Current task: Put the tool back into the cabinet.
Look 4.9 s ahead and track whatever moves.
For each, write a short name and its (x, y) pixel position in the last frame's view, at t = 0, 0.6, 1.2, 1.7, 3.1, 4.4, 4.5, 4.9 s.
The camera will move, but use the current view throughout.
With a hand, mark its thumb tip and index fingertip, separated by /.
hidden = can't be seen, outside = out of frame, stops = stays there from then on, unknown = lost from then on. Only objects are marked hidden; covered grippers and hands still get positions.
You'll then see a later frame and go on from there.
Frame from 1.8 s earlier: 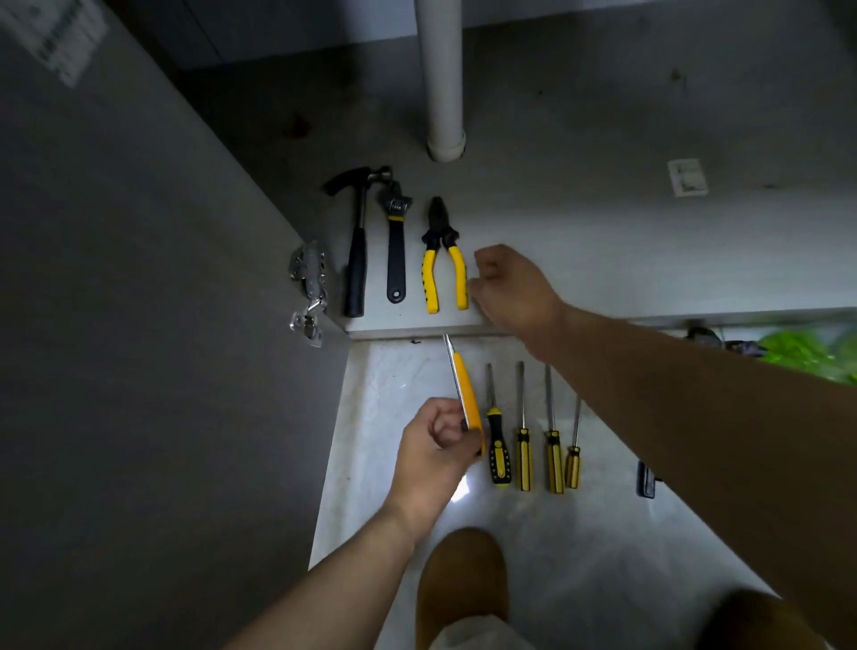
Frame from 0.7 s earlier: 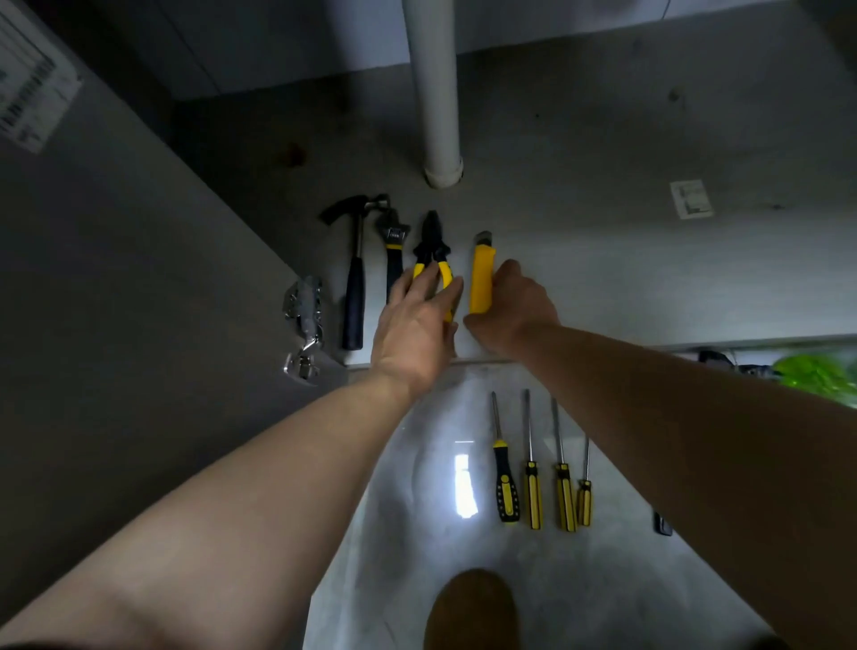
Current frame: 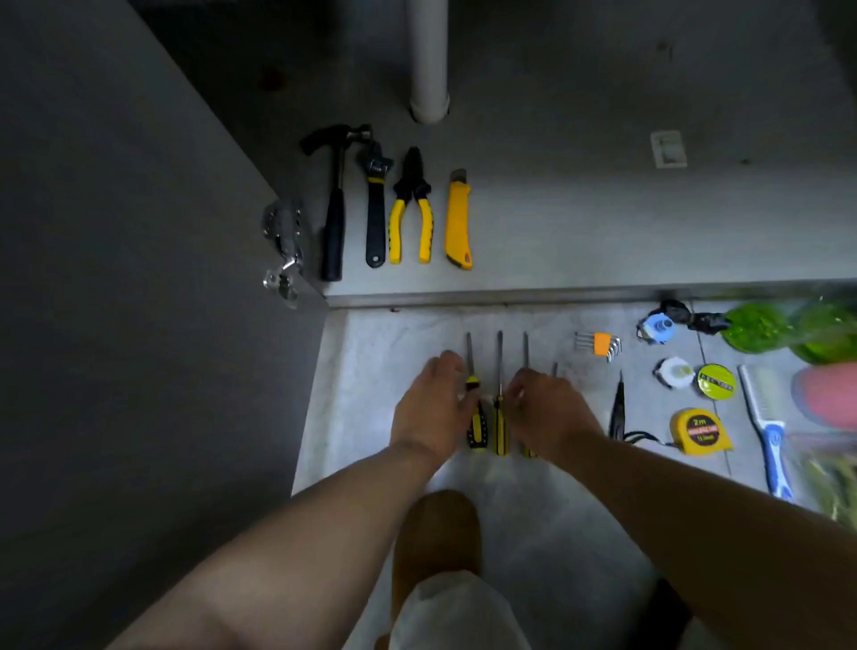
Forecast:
screwdriver with thick black and yellow grip: (475, 405) (463, 388) (505, 201) (491, 198) (491, 182) stops
yellow striped flathead screwdriver: (499, 406) (483, 407) (553, 232) (524, 217) (526, 188) (526, 188) (526, 188) (520, 212)
long yellow striped screwdriver: (526, 365) (526, 365) (526, 365) (526, 365) (528, 394) (551, 220) stops
small yellow striped screwdriver: (554, 371) (554, 371) (554, 371) (554, 371) (558, 409) (592, 226) (594, 225) (591, 184)
left hand: (478, 390)/(464, 375) (471, 425)/(459, 409) (515, 235)/(499, 205) (506, 239)/(495, 228) (526, 447)/(533, 417) (556, 270)/(559, 203) (539, 278)/(543, 201) (519, 259)/(520, 214)
right hand: (508, 394)/(511, 401) (482, 433)/(498, 437) (538, 258)/(550, 274) (519, 244)/(537, 247) (543, 426)/(553, 422) (590, 241)/(595, 239) (592, 236)/(604, 223) (555, 258)/(546, 226)

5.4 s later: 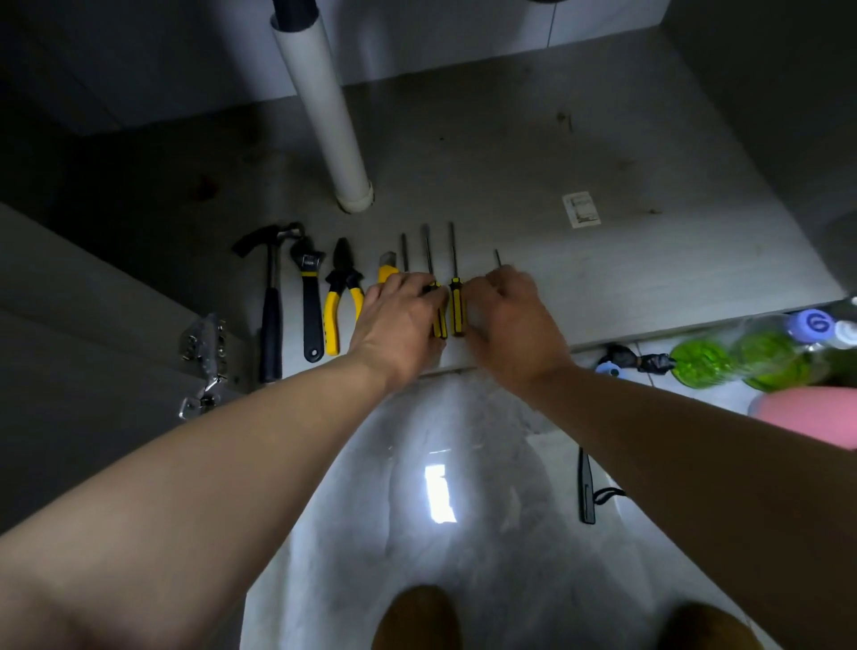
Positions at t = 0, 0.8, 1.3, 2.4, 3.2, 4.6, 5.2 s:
long yellow striped screwdriver: (457, 290) (457, 289) (473, 280) stops
small yellow striped screwdriver: (498, 259) (486, 300) (501, 289) stops
hex key set in orange holder: (556, 400) (556, 400) (556, 400) (536, 408) (469, 208) stops
black tester pen: (585, 484) (585, 484) (585, 484) (587, 429) (507, 288) (519, 296) (519, 296)
yellow tape measure: (665, 487) (665, 487) (665, 487) (665, 487) (665, 487) (655, 494) (515, 283)
left hand: (442, 336)/(446, 285) (468, 334)/(466, 280) (542, 439)/(579, 419) (542, 420)/(540, 417) (465, 212)/(462, 200) (619, 490)/(617, 471) (521, 276)/(512, 283)
right hand: (478, 325)/(469, 294) (491, 327)/(495, 301) (612, 425)/(614, 427) (596, 462)/(615, 466) (517, 310)/(526, 308) (676, 501)/(642, 453) (566, 327)/(570, 286)

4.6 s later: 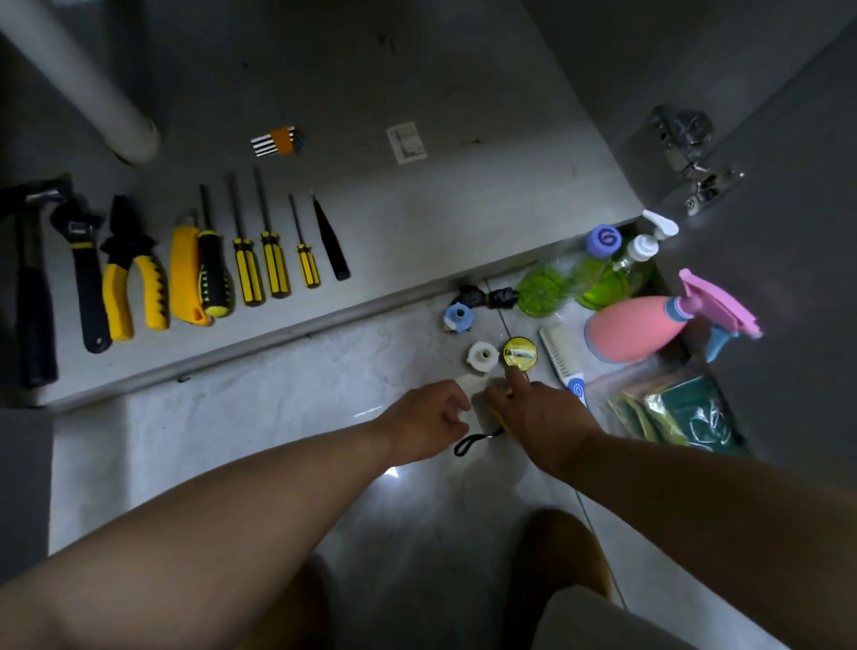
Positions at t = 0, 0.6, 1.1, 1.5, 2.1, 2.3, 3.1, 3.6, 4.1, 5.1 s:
yellow tape measure: (503, 422) (319, 229) (225, 134) (220, 133) stops
white plastic fitting: (482, 357) (482, 357) (482, 357) (482, 357) (482, 357) (475, 363) (451, 231) (362, 166) (346, 151) (350, 155)
blue plastic fitting: (458, 318) (458, 318) (458, 318) (458, 318) (458, 318) (455, 313) (431, 328) (319, 200) (353, 205) (378, 221)
left hand: (466, 427)/(467, 409) (317, 219)/(312, 229) (201, 132)/(207, 141) (217, 166)/(194, 143) (433, 385)/(463, 340) (425, 362)/(469, 305) (420, 299)/(424, 304) (290, 201)/(309, 200) (330, 203)/(340, 205) (329, 170)/(356, 149)
right hand: (521, 425)/(491, 387) (376, 271)/(375, 225) (371, 252)/(363, 215) (373, 275)/(367, 223) (492, 375)/(483, 347) (477, 361)/(480, 349) (456, 212)/(455, 219) (364, 161)/(365, 162) (357, 182)/(338, 176) (391, 239)/(384, 209)

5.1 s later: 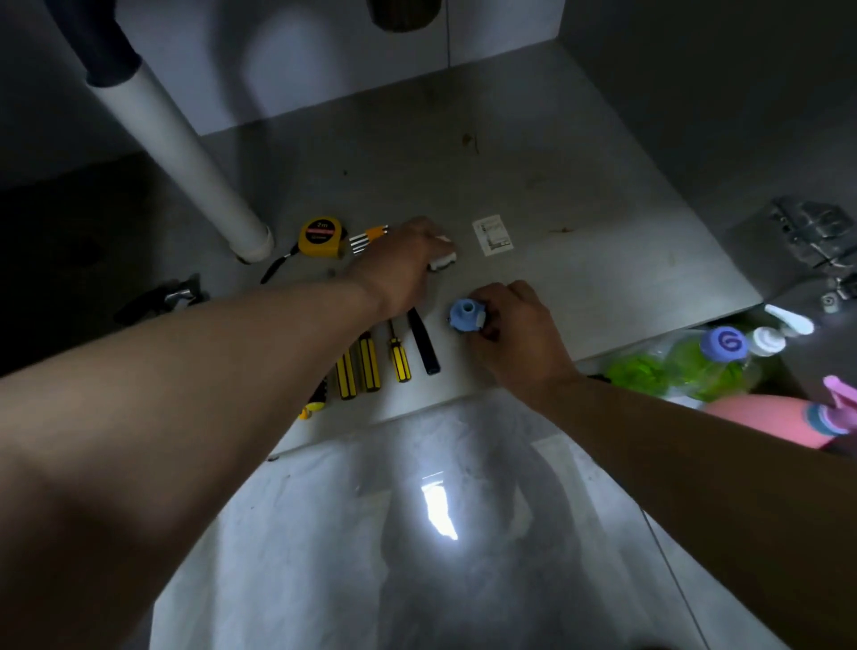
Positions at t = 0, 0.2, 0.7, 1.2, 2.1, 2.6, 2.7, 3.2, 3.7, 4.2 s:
tape roll with yellow label: (613, 454) (613, 454) (613, 454) (613, 448) (589, 431) (523, 280) (499, 271) (488, 257) stops
black plastic fitting: (564, 382) (564, 382) (564, 382) (564, 382) (549, 431) (439, 250) (414, 245) (455, 269) (500, 331) (522, 327)
left hand: (422, 268)/(446, 246) (409, 274)/(436, 239) (459, 326)/(486, 287) (552, 454)/(591, 393) (552, 456)/(552, 457) (435, 262)/(440, 250) (412, 262)/(402, 245) (454, 288)/(446, 273) (451, 332)/(461, 302) (495, 343)/(515, 314)
right hand: (481, 333)/(474, 303) (472, 331)/(461, 303) (546, 371)/(540, 360) (625, 500)/(599, 448) (583, 445)/(591, 435) (519, 295)/(531, 273) (496, 281)/(504, 259) (475, 269)/(473, 288) (496, 316)/(511, 309) (621, 414)/(614, 424)

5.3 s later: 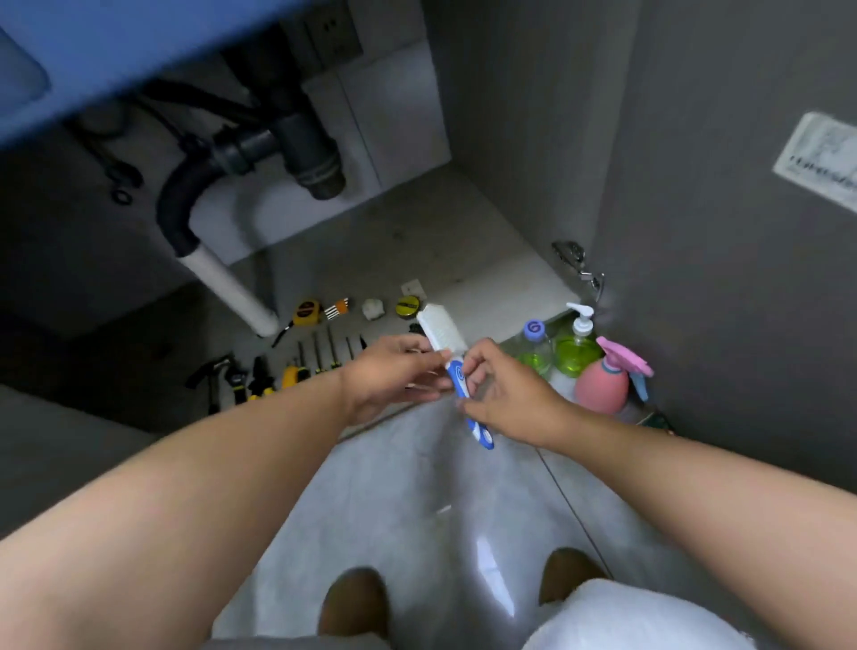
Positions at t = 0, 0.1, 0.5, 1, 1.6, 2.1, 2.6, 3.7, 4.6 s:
blue and white scrub brush: (455, 371) (464, 351) (466, 321) (445, 322) (429, 311) stops
pink spray bottle: (605, 383) (605, 383) (605, 383) (605, 383) (575, 384) (494, 343) (431, 340) (449, 239) (449, 246)
pump bottle of green soap: (577, 348) (577, 348) (577, 348) (577, 348) (577, 348) (577, 348) (564, 350) (512, 235) (500, 238)
left hand: (455, 359)/(452, 366) (430, 344)/(443, 345) (375, 344)/(383, 349) (381, 365)/(393, 358) (479, 369)/(498, 365) (525, 374)/(506, 324) (452, 338)/(432, 318) (462, 237)/(439, 219) (458, 293)/(449, 277)
right hand: (464, 411)/(469, 380) (466, 384)/(472, 353) (458, 341)/(470, 317) (450, 341)/(448, 322) (599, 361)/(602, 348) (503, 281)/(516, 294) (575, 330)/(577, 311) (510, 190)/(507, 184) (518, 232)/(513, 212)

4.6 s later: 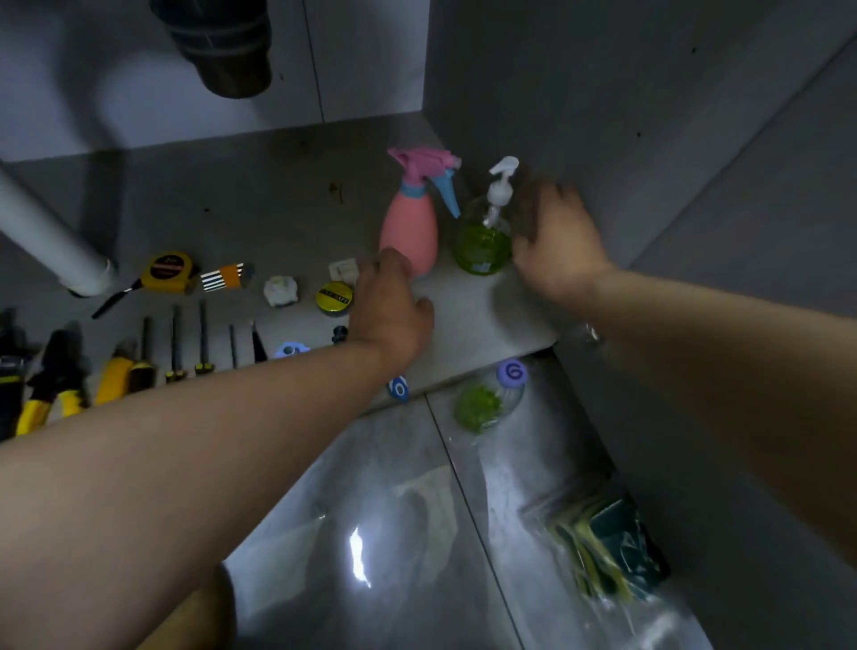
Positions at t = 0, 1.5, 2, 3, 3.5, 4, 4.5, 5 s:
clear bottle with purple cap: (490, 398) (516, 239) (533, 242) stops
clear bag of sponges: (607, 550) (607, 550) (607, 550) (581, 506) (548, 495) (549, 354) (474, 235) (394, 485)
left hand: (419, 300)/(409, 273) (390, 368)/(425, 345) (438, 398)/(473, 377) (524, 514)/(508, 491) (568, 530)/(523, 441) (494, 360)/(478, 320) (302, 315)/(330, 260) unknown
right hand: (522, 236)/(518, 206) (505, 220)/(539, 207) (536, 353)/(554, 371) (592, 570)/(601, 580) (526, 555)/(523, 534) (540, 483)/(528, 439) (561, 329)/(535, 284) (424, 466)/(366, 448)

